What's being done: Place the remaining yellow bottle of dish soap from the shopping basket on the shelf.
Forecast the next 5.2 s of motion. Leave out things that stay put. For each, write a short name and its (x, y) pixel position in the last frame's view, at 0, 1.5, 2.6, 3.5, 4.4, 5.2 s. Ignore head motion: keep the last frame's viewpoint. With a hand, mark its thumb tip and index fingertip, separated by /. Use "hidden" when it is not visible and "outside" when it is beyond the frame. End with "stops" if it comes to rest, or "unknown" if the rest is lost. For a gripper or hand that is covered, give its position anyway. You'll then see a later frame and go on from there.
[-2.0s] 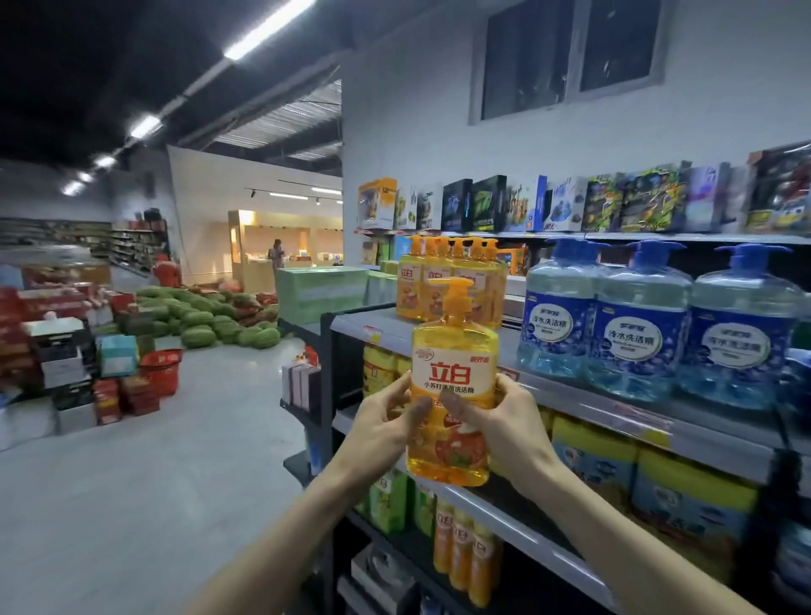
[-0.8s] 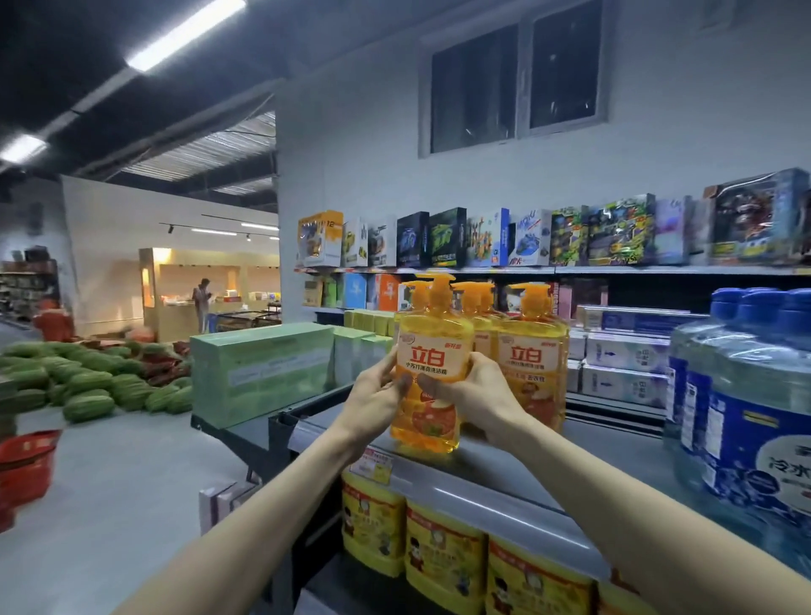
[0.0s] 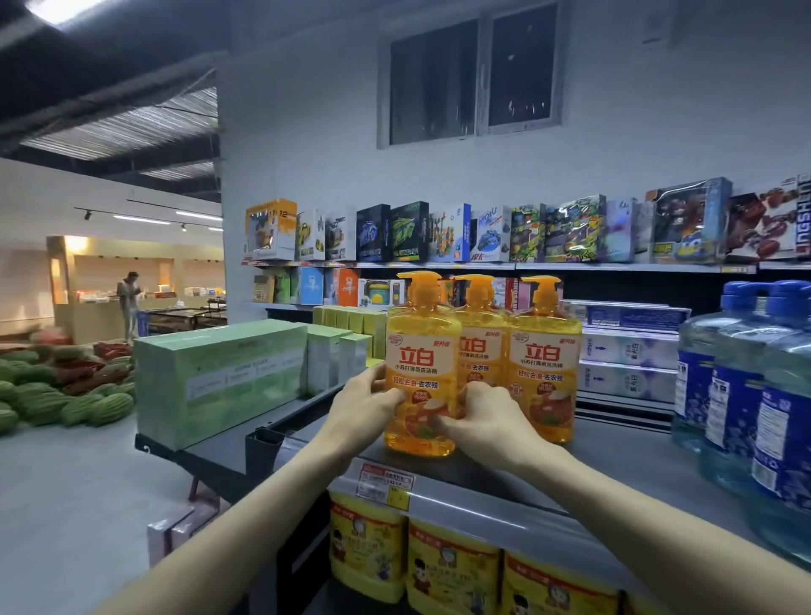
yellow dish soap pump bottle: (422, 375) (407, 359) hidden hidden hidden hidden
left hand: (408, 388)/(403, 366) (456, 449)/(444, 415) unknown
right hand: (423, 409)/(430, 395) (516, 465)/(536, 456) unknown

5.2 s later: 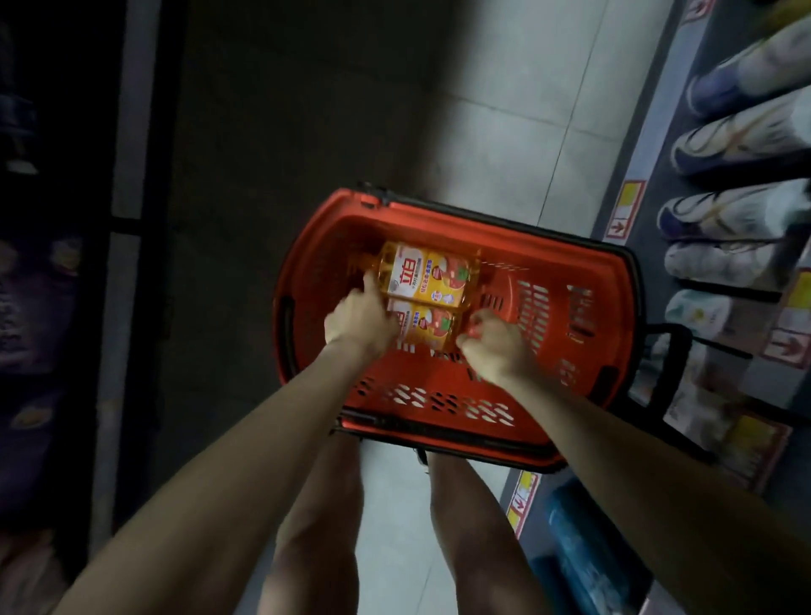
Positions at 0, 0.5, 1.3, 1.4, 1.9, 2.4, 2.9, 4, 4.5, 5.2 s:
yellow dish soap pump bottle: (426, 275) (426, 275) (439, 318) (442, 322) hidden hidden hidden hidden hidden hidden
left hand: (397, 311)/(372, 273) (411, 285)/(393, 264) (415, 332)/(371, 285) (415, 335)/(364, 281) unknown
right hand: (458, 331)/(469, 322) (445, 295)/(459, 280) (468, 308)/(509, 303) (482, 315)/(528, 310) unknown

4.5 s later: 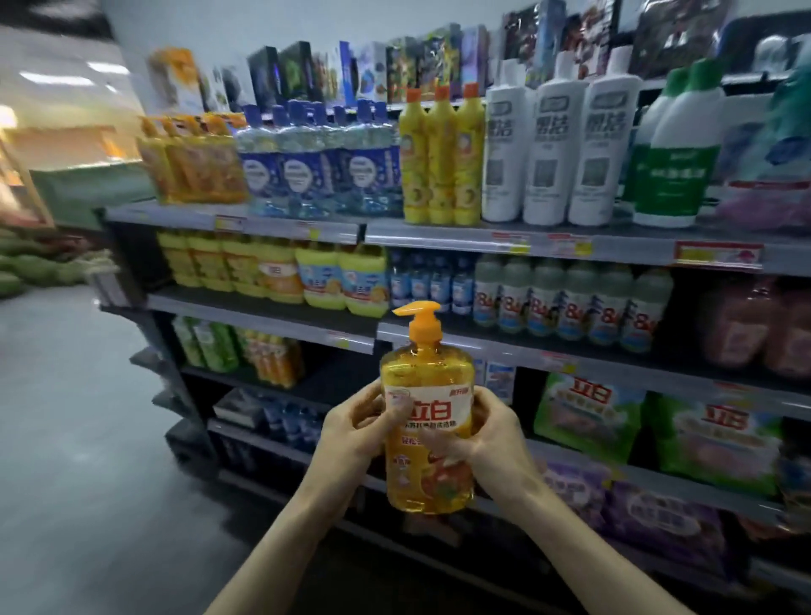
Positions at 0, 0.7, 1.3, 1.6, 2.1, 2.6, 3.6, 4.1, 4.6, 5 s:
yellow dish soap pump bottle: (428, 424) (226, 311) (185, 236) (152, 210) (129, 164) (152, 164) (175, 167) (175, 166) (175, 167) (168, 165)
left hand: (405, 401)/(416, 385) (213, 301)/(219, 286) (167, 229)/(168, 219) (137, 208)/(137, 194) (113, 160)/(108, 141) (129, 143)/(133, 138) (168, 188)/(160, 166) (172, 187)/(172, 184) (171, 187)/(169, 179) (165, 193)/(169, 192)
right hand: (418, 439)/(444, 394) (225, 327)/(250, 299) (184, 254)/(199, 230) (152, 227)/(167, 202) (127, 178)/(149, 152) (150, 172)/(172, 155) (184, 186)/(201, 175) (182, 183)/(197, 179) (185, 186)/(199, 184) (187, 192)/(205, 189)

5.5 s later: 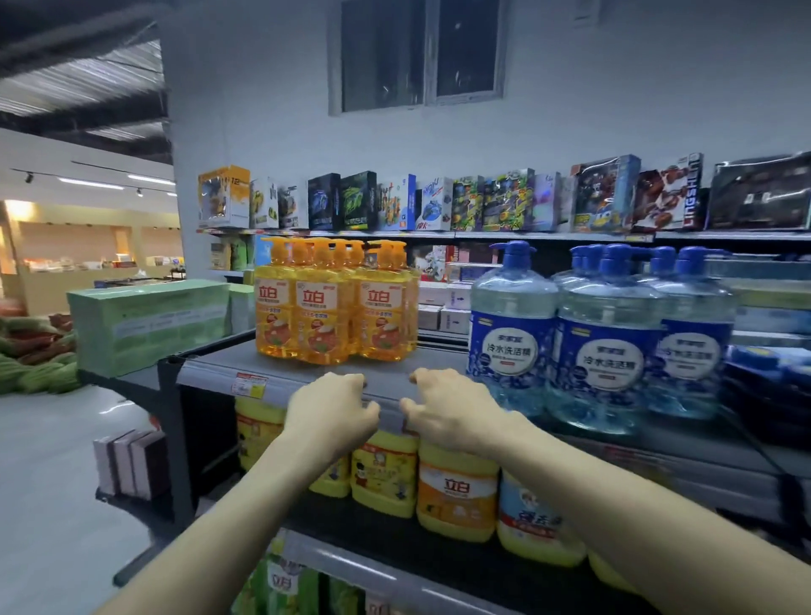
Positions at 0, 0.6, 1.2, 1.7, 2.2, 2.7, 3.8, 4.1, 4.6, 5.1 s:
left hand: (375, 398)/(364, 389) outside outside unknown
right hand: (403, 395)/(415, 387) outside outside unknown

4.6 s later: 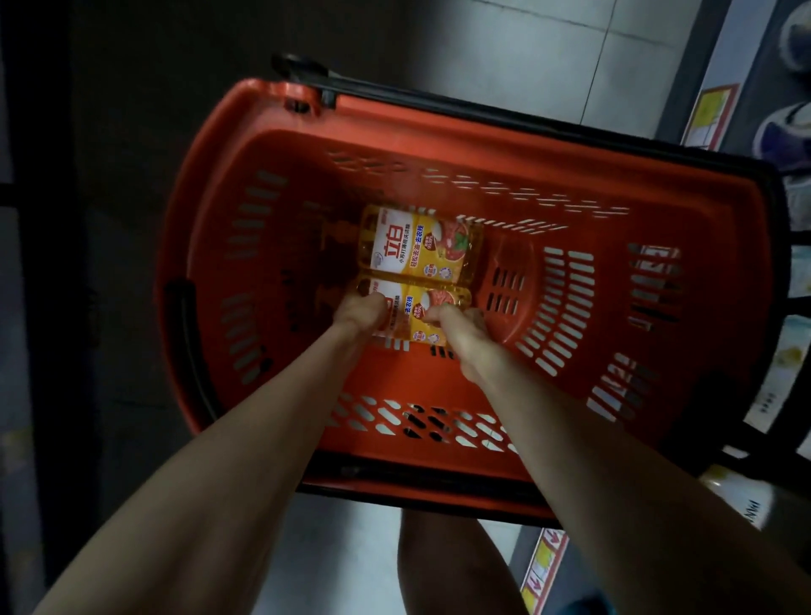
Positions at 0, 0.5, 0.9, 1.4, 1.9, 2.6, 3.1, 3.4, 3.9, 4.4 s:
yellow dish soap pump bottle: (409, 312) (423, 333) (472, 402) hidden hidden hidden hidden hidden hidden hidden
left hand: (379, 304)/(387, 293) (377, 339)/(376, 308) (361, 474)/(371, 355) unknown
right hand: (422, 313)/(442, 317) (440, 328)/(496, 325) (561, 430)/(662, 367) unknown

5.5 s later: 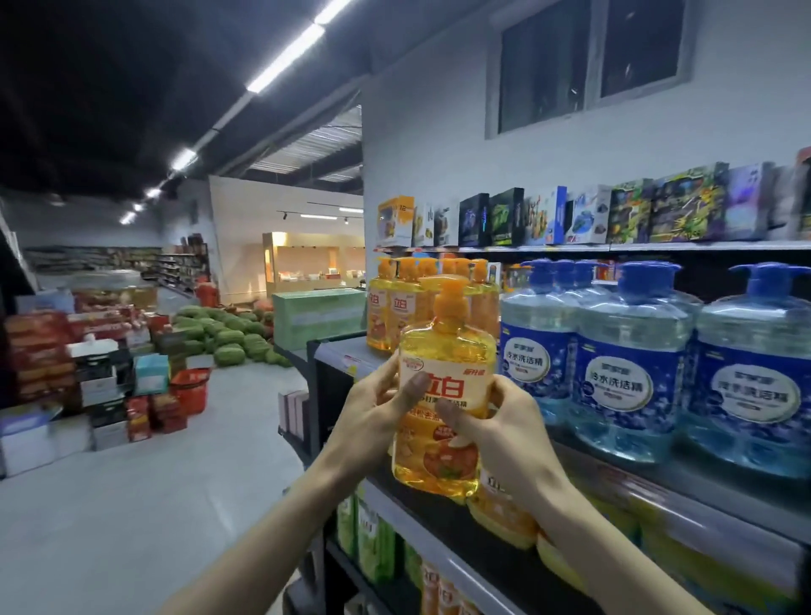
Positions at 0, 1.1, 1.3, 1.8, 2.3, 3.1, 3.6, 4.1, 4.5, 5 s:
yellow dish soap pump bottle: (442, 403) (460, 339) (463, 338) (465, 332) (470, 329) (463, 326) (452, 322) (452, 322) hidden hidden
left hand: (425, 375)/(432, 354) (419, 306)/(429, 297) (418, 313)/(425, 303) (413, 343)/(419, 328) (413, 347)/(421, 338) (405, 353)/(412, 341) (441, 415)/(442, 412) outside unknown
right hand: (434, 402)/(455, 380) (424, 323)/(446, 316) (420, 326)/(440, 318) (425, 327)/(437, 320) (424, 328)/(443, 325) (418, 346)/(450, 343) (468, 425)/(490, 418) outside unknown

